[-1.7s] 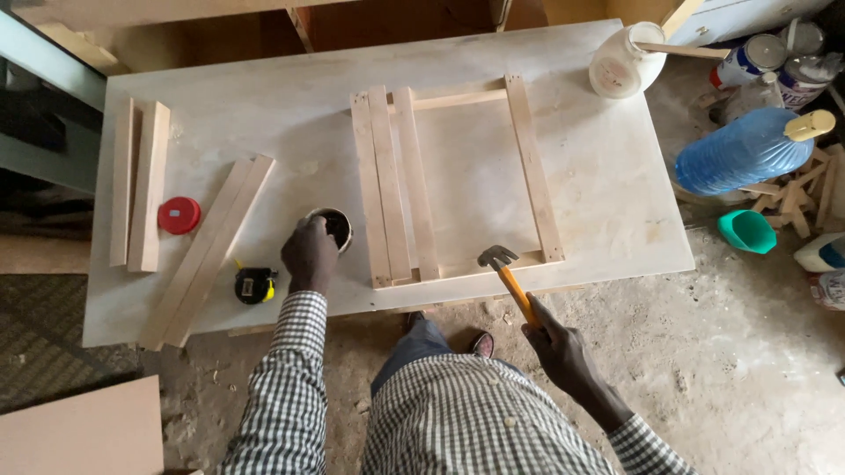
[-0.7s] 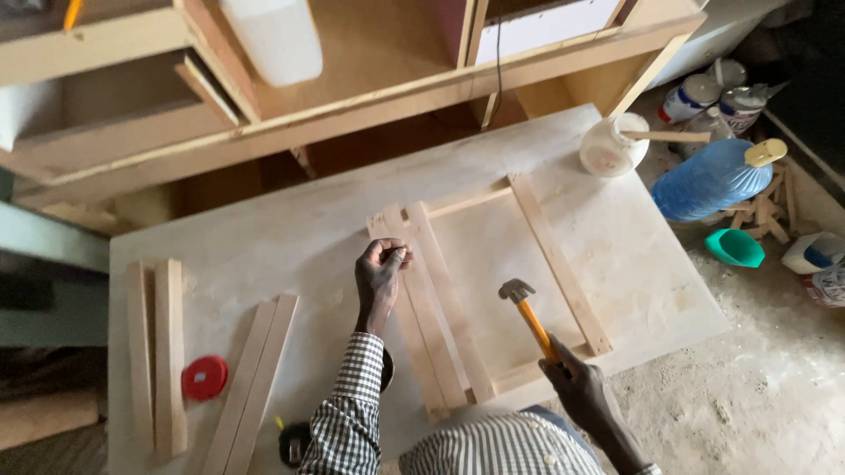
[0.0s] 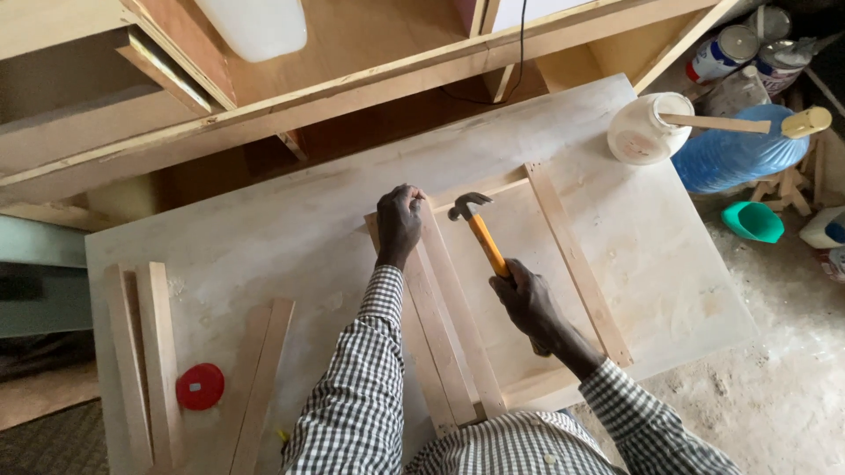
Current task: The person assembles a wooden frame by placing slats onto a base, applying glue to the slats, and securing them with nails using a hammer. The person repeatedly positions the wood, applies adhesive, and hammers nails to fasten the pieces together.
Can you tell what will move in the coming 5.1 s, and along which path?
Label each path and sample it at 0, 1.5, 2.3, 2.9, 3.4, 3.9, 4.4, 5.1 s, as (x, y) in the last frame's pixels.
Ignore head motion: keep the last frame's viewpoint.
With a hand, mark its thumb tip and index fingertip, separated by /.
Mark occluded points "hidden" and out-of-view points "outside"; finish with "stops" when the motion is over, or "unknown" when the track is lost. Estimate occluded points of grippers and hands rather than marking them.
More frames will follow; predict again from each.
claw hammer with orange handle: (496, 261) (504, 278) (512, 291) (502, 289) (492, 290) (490, 290) (487, 286) (468, 245)
light wooden slat: (438, 330) (434, 318) (434, 313) (435, 311) (434, 314) (432, 314) (427, 316) (433, 319)
left hand: (419, 202)/(422, 201) (402, 204)/(412, 215) (411, 188)/(413, 172) (409, 193)/(408, 184) (407, 198)/(399, 207) (418, 221)/(403, 176) (403, 213)/(399, 181) (412, 227)/(404, 179)
right hand: (492, 283)/(495, 272) (501, 297)/(502, 263) (509, 302)/(513, 278) (500, 285)/(500, 266) (488, 285)/(487, 265) (486, 286)/(486, 265) (483, 284)/(484, 259) (462, 259)/(458, 222)

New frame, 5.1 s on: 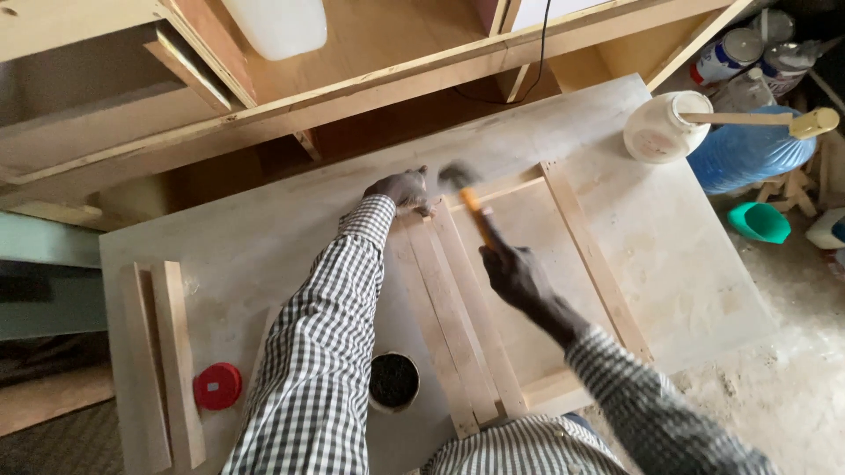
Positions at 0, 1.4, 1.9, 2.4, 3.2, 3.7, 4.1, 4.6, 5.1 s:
claw hammer with orange handle: (491, 237) (557, 331) (564, 334) (561, 329) (564, 327) (531, 276) (482, 235) (482, 232) (476, 235)
left hand: (432, 221)/(423, 174) (388, 371)/(391, 373) (387, 384)/(388, 389) (389, 388)/(388, 393) (395, 335)/(396, 311) (418, 196)/(422, 192) (427, 199)/(427, 197) (431, 201)/(426, 200) (443, 222)/(409, 170)
right hand: (485, 251)/(481, 215) (553, 344)/(557, 310) (557, 349)/(552, 322) (551, 344)/(556, 314) (550, 341)/(559, 316) (522, 299)/(522, 282) (473, 249)/(475, 229) (477, 245)/(483, 200) (474, 255)/(469, 221)

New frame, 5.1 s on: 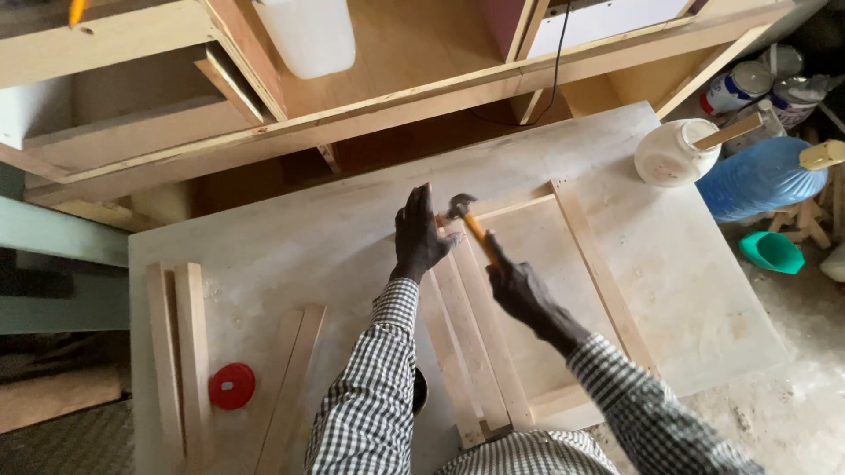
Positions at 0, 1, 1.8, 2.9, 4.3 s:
claw hammer with orange handle: (491, 251) (590, 368) (601, 454) outside outside
left hand: (459, 238)/(428, 186) (414, 315)/(411, 320) (390, 408)/(394, 404) (520, 426)/(521, 426) (501, 430)/(505, 393)
right hand: (489, 270)/(484, 237) (589, 389)/(597, 352) outside/(603, 440) outside outside

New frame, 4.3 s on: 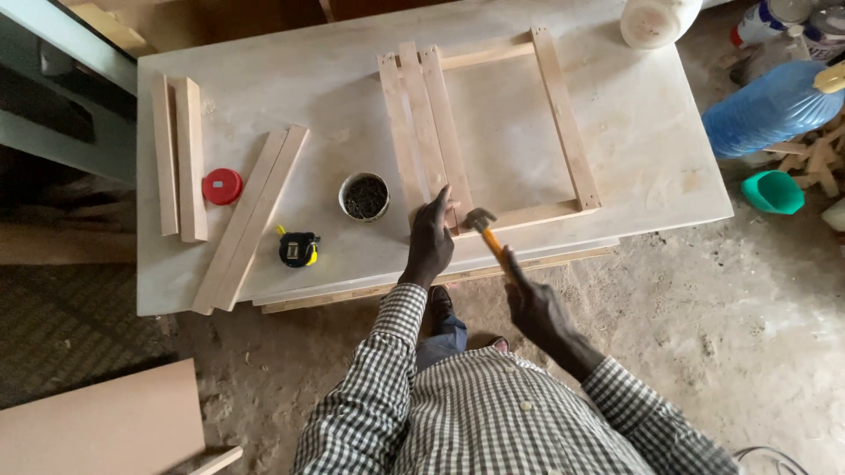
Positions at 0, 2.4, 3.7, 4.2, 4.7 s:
claw hammer with orange handle: (504, 261) (650, 188) stops
white glue jar: (657, 18) outside (298, 71) stops
wooden glue stick: hidden outside (293, 37) stops
left hand: (444, 227)/(449, 188) (459, 198)/(452, 189) (443, 212)/(442, 199) (437, 159)/(412, 137) (444, 160)/(423, 168)
right hand: (500, 285)/(506, 294) outside (481, 180)/(486, 160) (509, 211)/(504, 199) (503, 233)/(503, 208)

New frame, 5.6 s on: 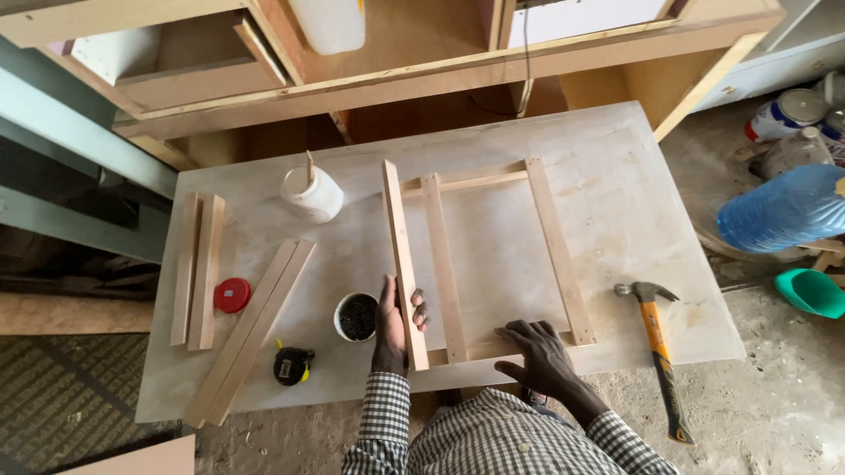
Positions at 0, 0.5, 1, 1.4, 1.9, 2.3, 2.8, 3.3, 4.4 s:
wooden glue stick: (310, 169) (310, 169) (310, 169) (295, 171) (309, 170) (347, 181) (334, 188) (322, 190) (418, 299)
light wooden slat: (403, 264) (367, 245) (276, 253) (212, 283) (123, 313) (71, 349) (134, 301) (151, 299) (236, 214)
left hand: (392, 277)/(413, 282) (348, 279)/(382, 255) (255, 283)/(291, 285) (195, 297)/(224, 272) (132, 326)/(131, 310) (104, 361)/(95, 345) (148, 323)/(138, 301) (179, 324)/(174, 313) (253, 225)/(250, 216)
right hand: (496, 366)/(496, 331) (492, 341)/(496, 316) (338, 177)/(348, 149) (292, 141)/(290, 145) (299, 154)/(297, 156) (350, 173)/(349, 172) (323, 202)/(322, 181) (309, 189)/(307, 200) (399, 304)/(395, 310)

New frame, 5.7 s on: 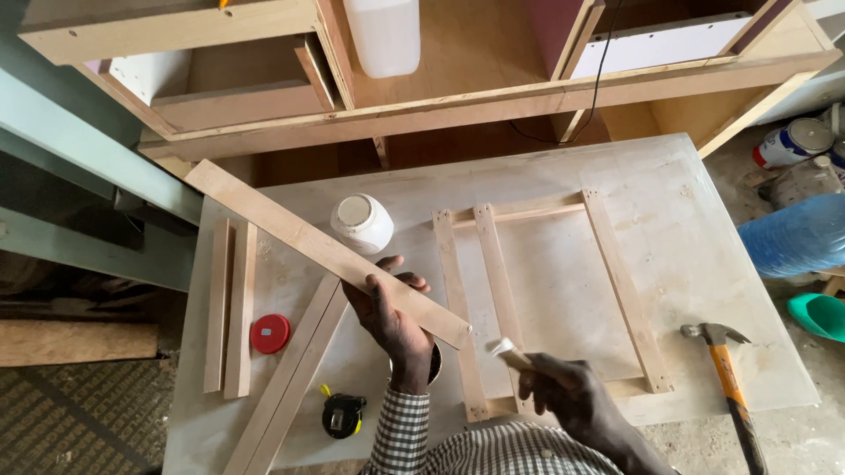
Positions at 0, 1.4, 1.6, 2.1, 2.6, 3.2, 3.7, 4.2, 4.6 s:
wooden glue stick: (523, 365) (575, 364) (597, 364) (608, 369) (564, 372) (547, 348) (549, 325) (381, 188) (333, 197)
light wooden slat: (330, 253) (342, 233) (290, 236) (371, 317) (382, 321) (372, 320) (335, 324) (264, 358) (273, 330)
left hand: (372, 277)/(359, 258) (390, 270)/(369, 256) (342, 254)/(323, 254) (351, 333)/(379, 292) (360, 329)/(395, 296) (354, 332)/(391, 298) (327, 344)/(351, 297) (263, 403)/(227, 369) (303, 353)/(312, 321)
right hand: (529, 384)/(509, 360) (570, 360)/(544, 351) (593, 346)/(563, 344) (601, 357)/(567, 356) (559, 369)/(577, 397) (552, 355)/(544, 344) (541, 332)/(532, 315) (381, 201)/(382, 195) (362, 278)/(359, 263)

